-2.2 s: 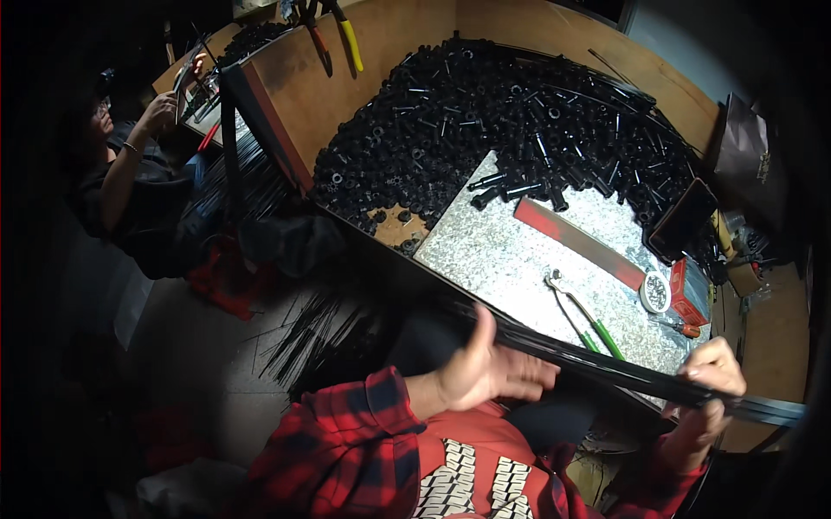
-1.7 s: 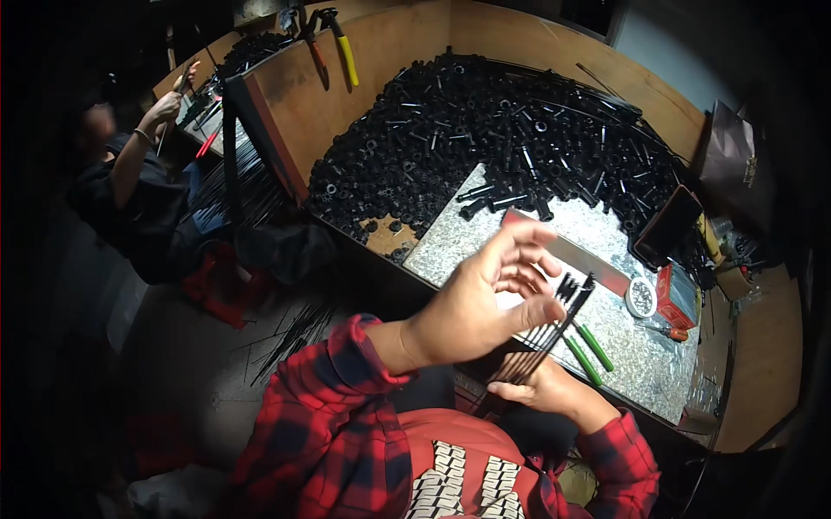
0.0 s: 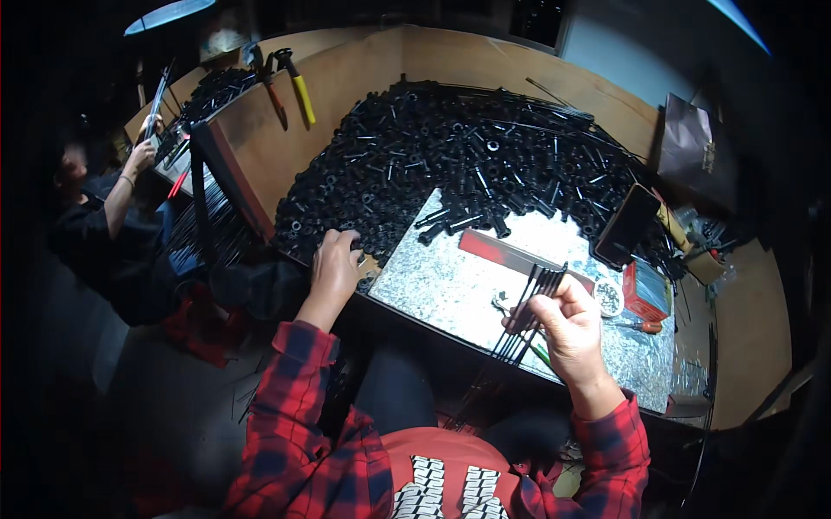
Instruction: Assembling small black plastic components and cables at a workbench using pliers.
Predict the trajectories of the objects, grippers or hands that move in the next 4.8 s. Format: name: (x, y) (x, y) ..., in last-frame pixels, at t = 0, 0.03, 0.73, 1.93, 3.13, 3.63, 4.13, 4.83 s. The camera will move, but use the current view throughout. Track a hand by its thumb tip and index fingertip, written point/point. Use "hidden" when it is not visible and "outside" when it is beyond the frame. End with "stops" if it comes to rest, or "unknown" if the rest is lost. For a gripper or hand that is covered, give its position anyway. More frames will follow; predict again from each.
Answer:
bundle of black umbrella ribs: (512, 343) (514, 342) (501, 343) (488, 348) (492, 358) (490, 362) (469, 332) (445, 313)
black plastic notched hub: hidden hidden (495, 260) hidden (509, 287) (509, 299) (467, 273) (443, 295)
left hand: (358, 251)/(355, 238) (367, 248)/(364, 233) (486, 271)/(490, 244) unknown
right hand: (538, 299)/(539, 299) (537, 299)/(538, 299) (514, 310)/(506, 297) (505, 312)/(488, 310) (503, 312)/(498, 323) (507, 335)/(474, 322) (470, 312)/(485, 319) (446, 314)/(468, 314)

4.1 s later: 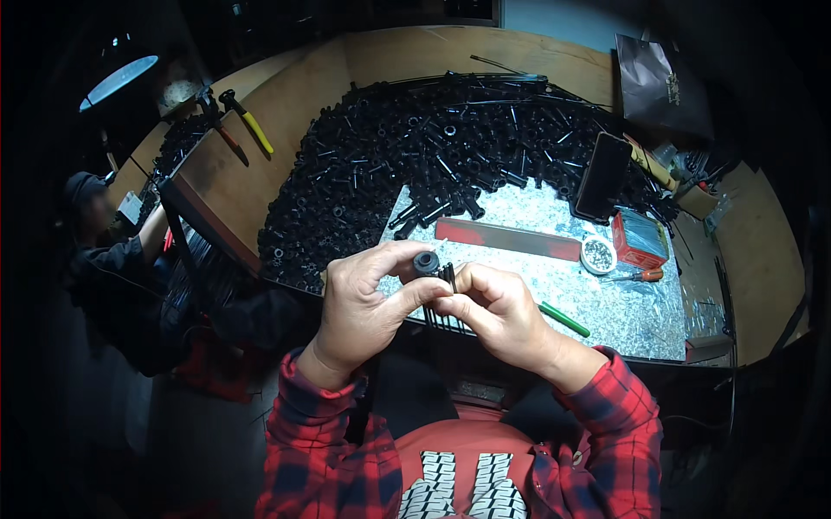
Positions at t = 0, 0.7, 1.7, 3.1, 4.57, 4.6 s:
bundle of black umbrella ribs: (443, 320) (420, 306) (397, 315) (445, 348) (438, 368) (439, 369)
black plastic notched hub: (426, 263) (412, 290) (396, 307) (439, 342) (431, 362) (434, 364)
green-handled pliers: (551, 314) (551, 314) (535, 302) (513, 325) (491, 405) (492, 406)
left hand: (436, 279)/(425, 244) (435, 283)/(419, 279) (425, 298)/(401, 249) (490, 361)/(452, 306) (458, 410)/(456, 368) (458, 414)/(457, 373)
right hand: (441, 301)/(459, 304) (423, 307)/(446, 303) (532, 331)/(549, 323) (556, 314)/(554, 297) (526, 422)/(526, 418) (526, 428)/(523, 430)

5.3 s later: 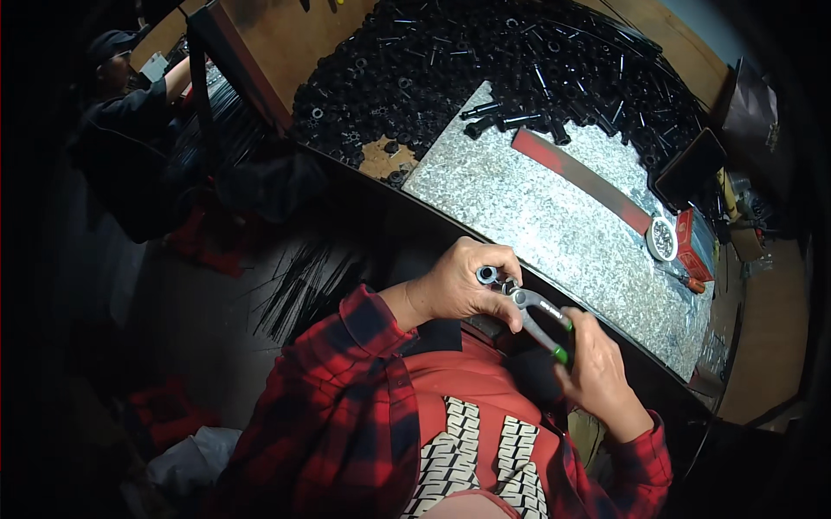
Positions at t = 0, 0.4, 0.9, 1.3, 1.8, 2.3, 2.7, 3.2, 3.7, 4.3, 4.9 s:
black plastic notched hub: (487, 275) (487, 277) (487, 276) (485, 292) (472, 287) (479, 286) (480, 284) (482, 281) (509, 303) (503, 308) (494, 290)
green-handled pliers: (540, 320) (538, 320) (562, 304) (665, 211) (645, 205) (649, 205) (642, 207) (683, 200) (682, 243) (624, 269) (583, 274)
left hand: (515, 339)/(515, 289) (520, 339)/(524, 278) (528, 320)/(524, 256) (520, 362)/(529, 271) (512, 337)/(512, 262) (518, 335)/(516, 261) (523, 329)/(517, 258) (525, 324)/(517, 255) (550, 354)/(557, 268) (547, 358)/(549, 252) (535, 339)/(526, 241)
right hand: (561, 361)/(568, 311) (560, 359)/(550, 323) (575, 320)/(583, 318) (675, 244)/(678, 244) (665, 239)/(668, 236) (664, 234)/(670, 236) (661, 237)/(666, 235) (678, 227)/(681, 238) (656, 251)/(648, 251) (559, 267)/(560, 265) (519, 292)/(519, 289)

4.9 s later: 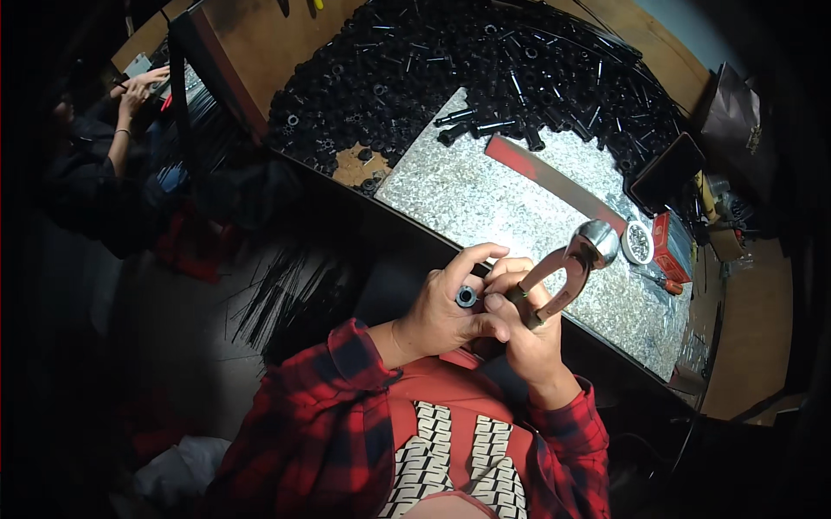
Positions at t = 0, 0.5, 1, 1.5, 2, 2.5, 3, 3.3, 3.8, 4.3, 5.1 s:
black plastic notched hub: (466, 296) (463, 295) (461, 293) (461, 290) (452, 287) (435, 276) (441, 274) (436, 276) (442, 285) (436, 283) (431, 283)
green-handled pliers: (556, 279) (539, 287) (547, 284) (547, 283) (513, 257) (515, 274) (503, 317) (502, 313) (508, 317) (510, 316) (496, 324)
left hand: (508, 344)/(498, 247) (509, 340)/(493, 247) (501, 348)/(493, 243) (503, 342)/(493, 240) (496, 337)/(483, 235) (489, 324)/(472, 227) (488, 334)/(479, 240) (485, 327)/(475, 245) (493, 338)/(481, 249) (487, 337)/(474, 245) (479, 318)/(477, 251)
right hand: (491, 298)/(491, 295) (480, 302)/(480, 298) (483, 303)/(482, 296) (483, 301)/(481, 295) (466, 301)/(477, 275) (497, 317)/(504, 289) (537, 350)/(532, 294) (546, 346)/(536, 291) (548, 339)/(544, 291) (550, 347)/(538, 290) (538, 362)/(522, 309)

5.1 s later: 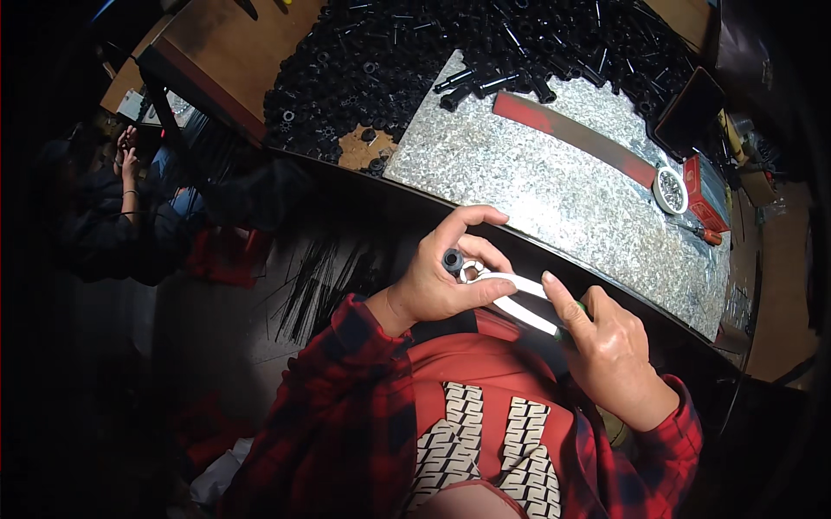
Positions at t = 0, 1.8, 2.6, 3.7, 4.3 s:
green-handled pliers: (526, 297) (565, 198) (578, 212) stops
few thin black ribs: hidden hidden (768, 354) (797, 337) (673, 263)
left hand: (508, 292)/(498, 218) (322, 249)/(329, 255) (356, 248)/(358, 232) (543, 214)/(568, 195) (638, 237)/(675, 202)
right hand: (577, 333)/(554, 277) (597, 237)/(589, 194) (623, 289)/(653, 249) (767, 364)/(764, 364) (685, 340)/(685, 329)

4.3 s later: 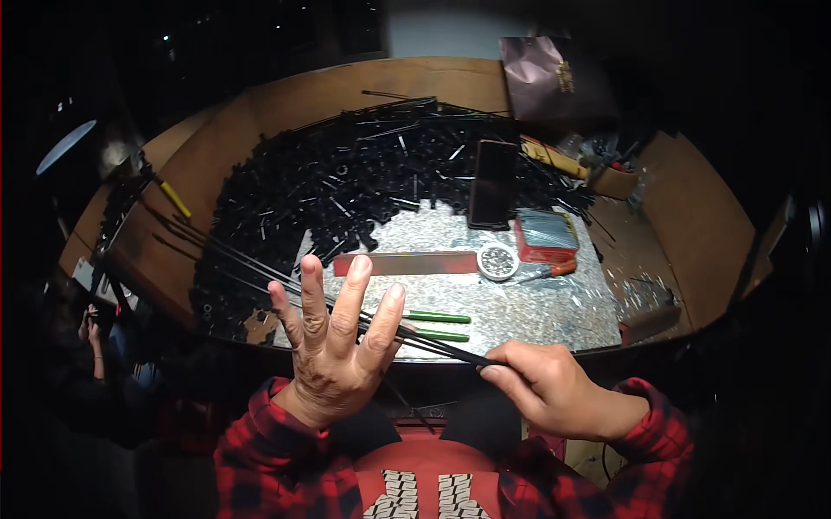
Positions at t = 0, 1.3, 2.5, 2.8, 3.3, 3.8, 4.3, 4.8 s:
few thin black ribs: (409, 335) (439, 283) (475, 312) stops
loose bunch of long black ribs: (403, 117) (403, 117) (403, 117) (403, 117) (403, 117) (403, 117) (444, 130) (448, 130)
left hand: (397, 329)/(391, 298) (332, 271)/(327, 258) (300, 303)/(288, 280) (308, 305)/(295, 279) (438, 164)/(441, 128) (493, 149)/(478, 113) (483, 151)/(482, 118) (479, 136)/(476, 123)
right hand: (491, 374)/(491, 367) (464, 307)/(460, 289) (497, 415)/(498, 405) (518, 418)/(520, 409) (592, 336)/(597, 321) stops

